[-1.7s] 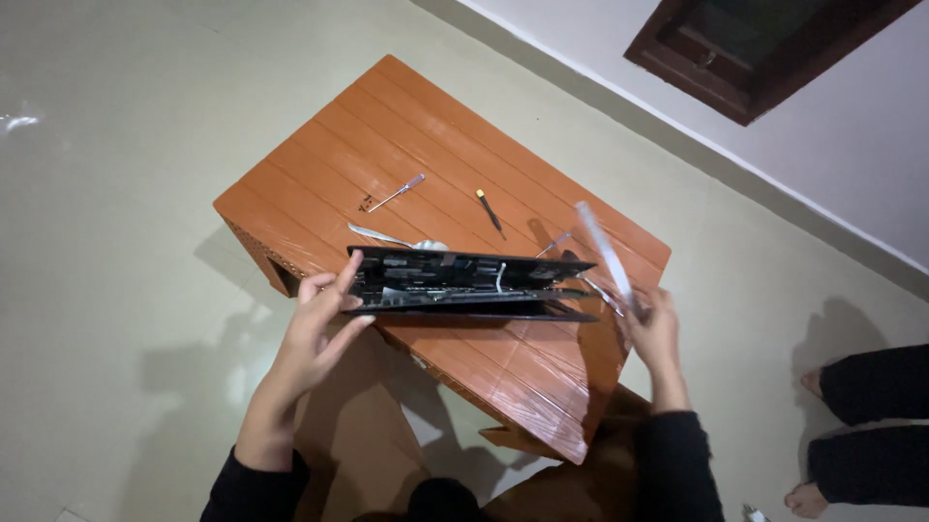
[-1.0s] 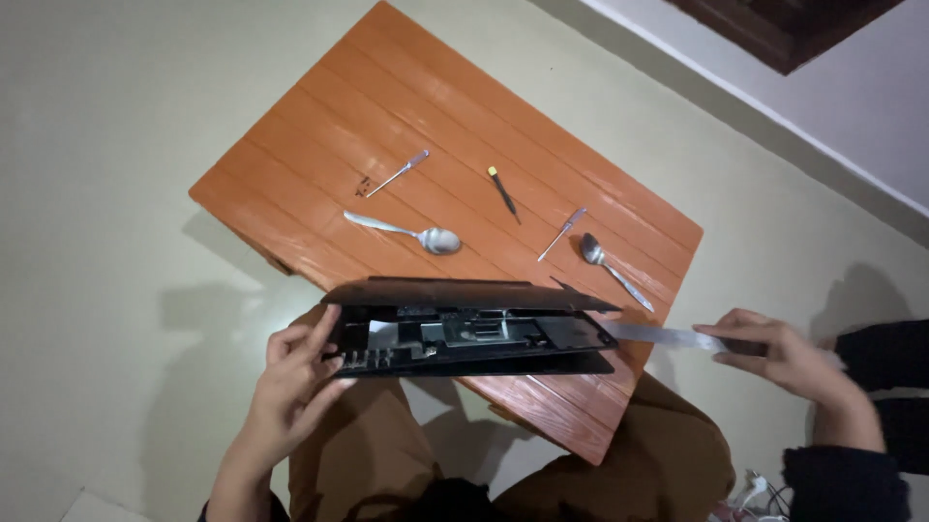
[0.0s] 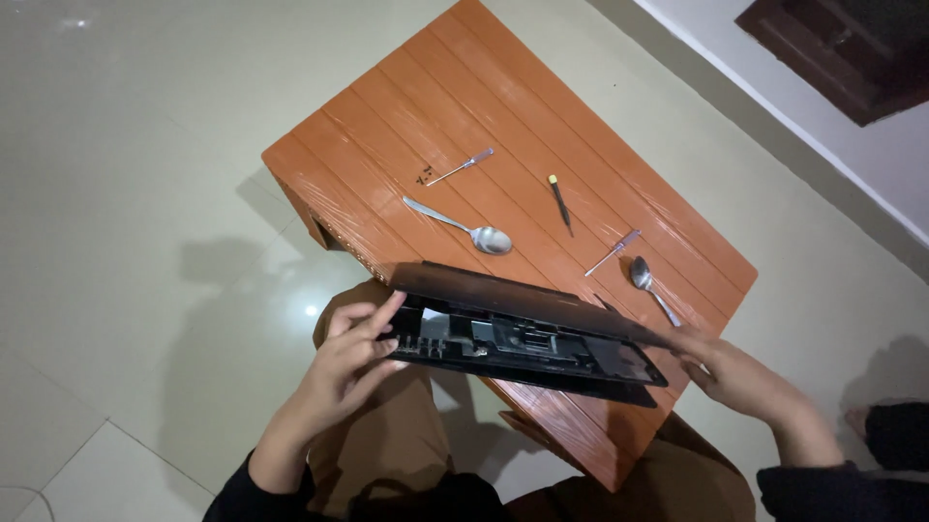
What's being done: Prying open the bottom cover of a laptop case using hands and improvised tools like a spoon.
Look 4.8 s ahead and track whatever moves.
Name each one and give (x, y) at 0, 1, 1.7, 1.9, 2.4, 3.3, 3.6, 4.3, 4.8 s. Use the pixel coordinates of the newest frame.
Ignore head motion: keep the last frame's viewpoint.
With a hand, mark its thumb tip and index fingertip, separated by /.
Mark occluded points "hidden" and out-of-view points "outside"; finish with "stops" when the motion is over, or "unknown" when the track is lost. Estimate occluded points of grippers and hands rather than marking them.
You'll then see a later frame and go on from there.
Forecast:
black ASUS laptop: (523, 332) (534, 335) (547, 357) (549, 355) (552, 354) (552, 352) (550, 354) (555, 357) (556, 345)
steel ruler: (617, 326) (607, 322) (642, 339) (658, 343) (635, 344) (620, 340) (602, 341) (581, 339) (570, 333)
left hand: (402, 369)/(395, 358) (414, 365)/(409, 354) (429, 374)/(422, 362) (430, 384)/(417, 370) (435, 374)/(425, 361) (436, 387)/(425, 375) (436, 384)/(427, 372) (446, 383)/(438, 369) (448, 376)/(437, 364)
right hand: (688, 364)/(654, 342) (660, 338)/(649, 331) (691, 367)/(698, 365) (719, 382)/(732, 382) (682, 363)/(690, 362) (671, 357)/(680, 356) (685, 361)/(692, 364) (669, 356)/(675, 349) (666, 344)/(670, 344)

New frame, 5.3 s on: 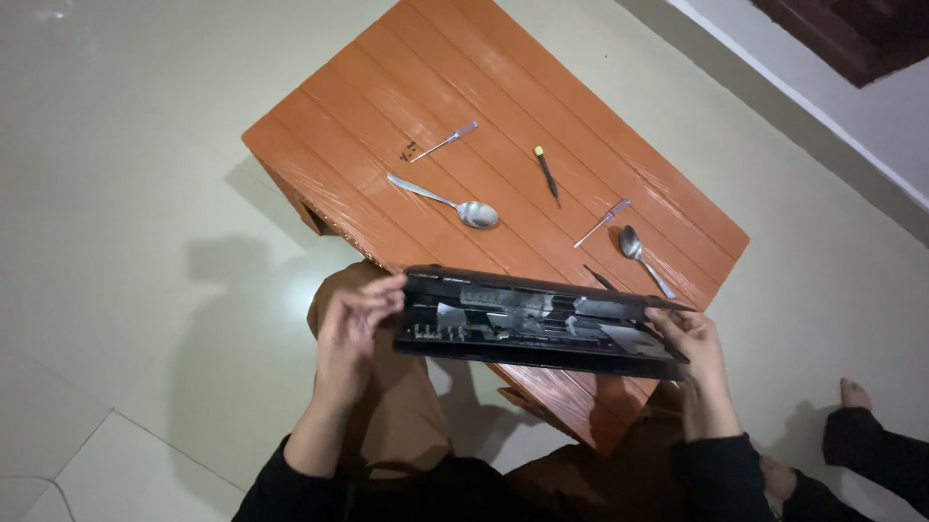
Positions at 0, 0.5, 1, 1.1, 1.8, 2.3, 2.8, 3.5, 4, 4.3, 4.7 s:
black ASUS laptop: (540, 322) (536, 333) (510, 347) (509, 361) (557, 317) (514, 380) (513, 347) (537, 332) (538, 334) stops
steel ruler: (559, 306) (556, 316) hidden hidden hidden hidden hidden (531, 319) stops
left hand: (370, 311)/(385, 305) (400, 283)/(398, 278) (392, 304)/(395, 308) (380, 318)/(387, 318) (411, 264)/(420, 270) (379, 316)/(384, 315) (390, 309)/(391, 313) (401, 271)/(399, 283) (400, 271)/(399, 288) (410, 269)/(407, 286) (402, 273)/(401, 289)
right hand: (652, 312)/(656, 312) (649, 322)/(650, 319) (630, 350)/(626, 346) (629, 358)/(623, 350) (695, 357)/(688, 369) (663, 407)/(659, 409) (648, 390)/(644, 391) (671, 344)/(661, 340) (666, 331)/(655, 337) (665, 329)/(658, 346) (659, 335)/(658, 351)

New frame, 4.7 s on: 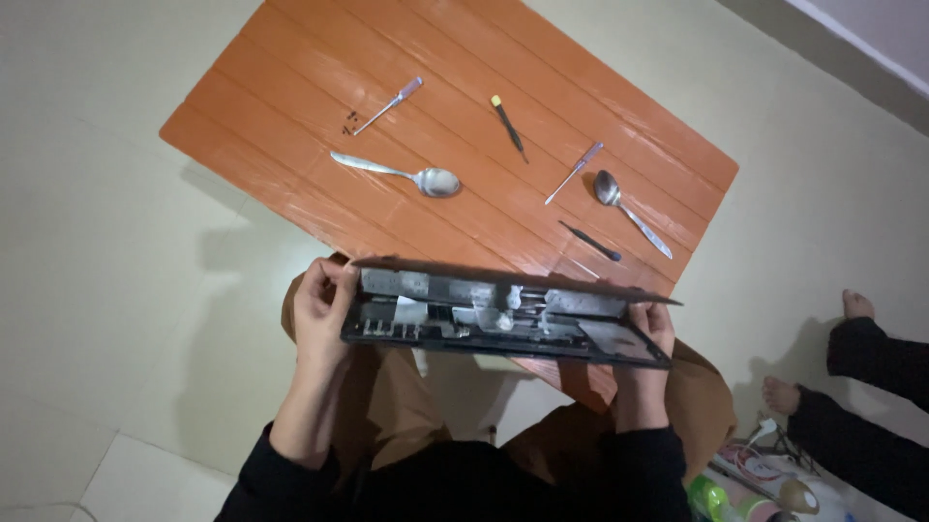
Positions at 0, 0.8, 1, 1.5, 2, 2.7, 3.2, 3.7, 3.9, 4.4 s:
black ASUS laptop: (508, 312) (510, 304) (507, 303) (503, 302) (506, 301) (514, 282) (515, 294) (510, 311) stops
left hand: (351, 262)/(353, 279) (349, 274)/(353, 297) (343, 265)/(347, 289) (344, 263)/(352, 274) (347, 260)/(355, 273) (354, 252)/(364, 271) (349, 251)/(359, 261) (334, 262)/(350, 266) (340, 262)/(361, 263) (347, 257)/(355, 278)
right hand: (637, 286)/(637, 302) (646, 293)/(640, 290) (639, 291)/(635, 283) (636, 294)/(634, 284) (634, 293)/(635, 281) (644, 290)/(633, 281) (689, 295)/(672, 270) (664, 290)/(622, 267) (651, 292)/(621, 273) (640, 288)/(613, 275)

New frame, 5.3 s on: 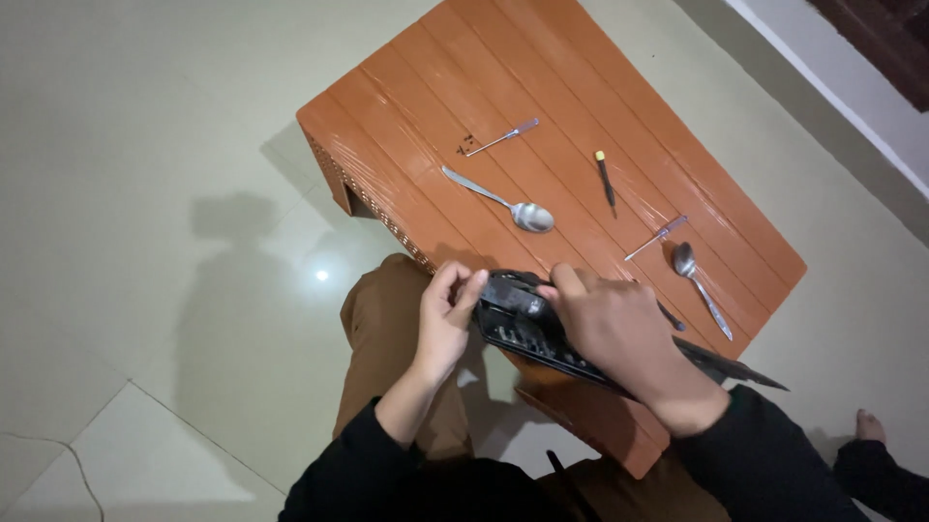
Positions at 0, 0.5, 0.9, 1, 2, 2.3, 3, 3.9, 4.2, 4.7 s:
left hand: (485, 275)/(475, 296) (484, 278)/(474, 300) (490, 281)/(483, 292) (492, 280)/(483, 290) (487, 278)/(481, 287) (490, 269)/(481, 282) (484, 276)/(482, 281) (485, 278)/(476, 271) stops
right hand: (549, 291)/(567, 292) (554, 284)/(574, 288) (550, 288)/(571, 293) (551, 288)/(570, 294) (550, 277)/(570, 285) (549, 284)/(568, 290) (546, 285)/(567, 289) (549, 274)/(566, 280) stops

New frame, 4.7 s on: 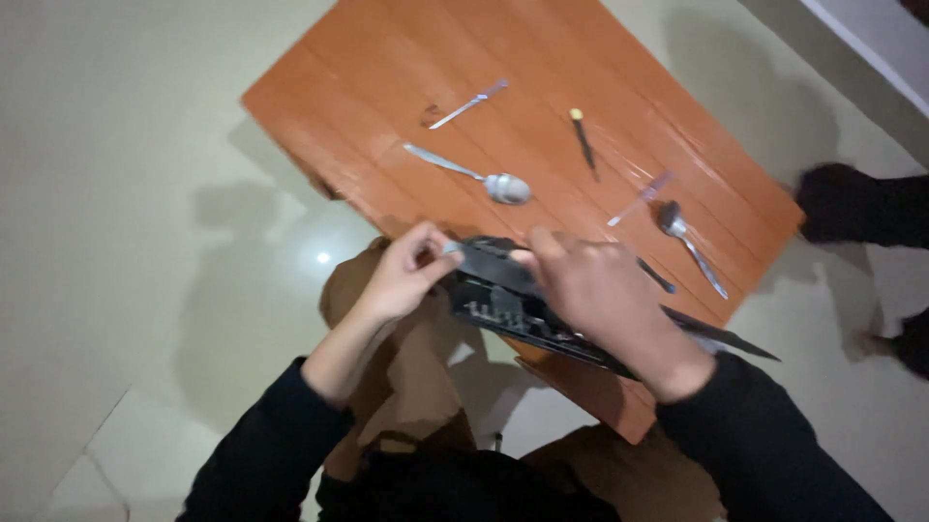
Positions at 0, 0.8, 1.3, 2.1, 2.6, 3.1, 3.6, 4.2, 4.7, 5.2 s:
black ASUS laptop: (588, 313) (573, 315) (618, 317) (623, 316) (619, 293) (593, 309) (576, 303) (574, 312) (566, 325) (576, 328)
steel ruler: (508, 271) (512, 267) (516, 264) (516, 264) (591, 287) (561, 291) (548, 289) (548, 294) (549, 298) (562, 304)
left hand: (461, 260)/(453, 253) (496, 275)/(493, 239) (583, 342)/(578, 301) (599, 347)/(606, 313) (680, 370)/(735, 356) (672, 380)/(711, 376) (671, 386)/(716, 382) (699, 396)/(711, 366) (432, 239)/(435, 242) (448, 233)/(447, 249)
right hand: (526, 256)/(549, 260) (552, 251)/(558, 244) (535, 239)/(537, 227) (772, 366)/(772, 335) (756, 354)/(763, 323) (705, 351)/(708, 355) (689, 346)/(688, 347) (673, 352)/(665, 351) (674, 354)/(664, 348) (681, 352)/(668, 331)

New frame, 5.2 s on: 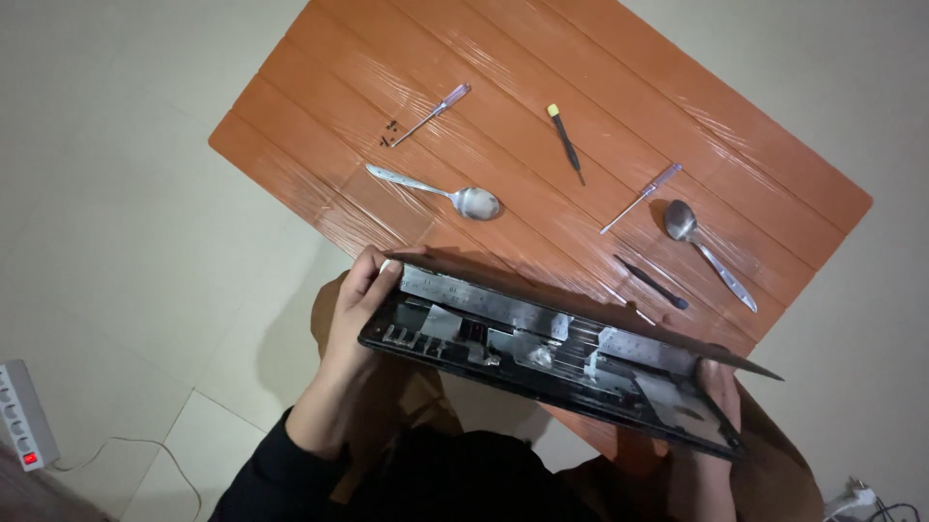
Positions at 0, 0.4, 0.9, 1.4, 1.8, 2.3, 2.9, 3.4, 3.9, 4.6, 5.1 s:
black ASUS laptop: (556, 351) (550, 355) (552, 353) (551, 347) (548, 339) (542, 336) (544, 336) (549, 344) (526, 327) stops
steel ruler: (544, 322) (542, 323) (543, 324) (541, 321) (540, 314) (540, 315) (536, 312) (537, 318) (518, 303) (481, 289) (480, 287)
left hand: (394, 264)/(394, 281) (392, 257)/(382, 280) (390, 250)/(413, 235) (391, 251)/(408, 238) (393, 249)/(413, 239) (433, 292)/(438, 252) (430, 284)/(435, 250) (385, 254)/(388, 272) (372, 248)/(369, 268) (385, 262)/(380, 286) (391, 263)/(389, 288)
right hand: (698, 367)/(685, 340) (700, 344)/(717, 324) (705, 353)/(678, 328) (716, 360)/(685, 328) (719, 348)/(684, 315) (680, 337)/(652, 312) (669, 319)/(640, 297) (671, 309)/(628, 281) (708, 338)/(656, 305) (445, 285)/(464, 255) (456, 272)/(488, 275)

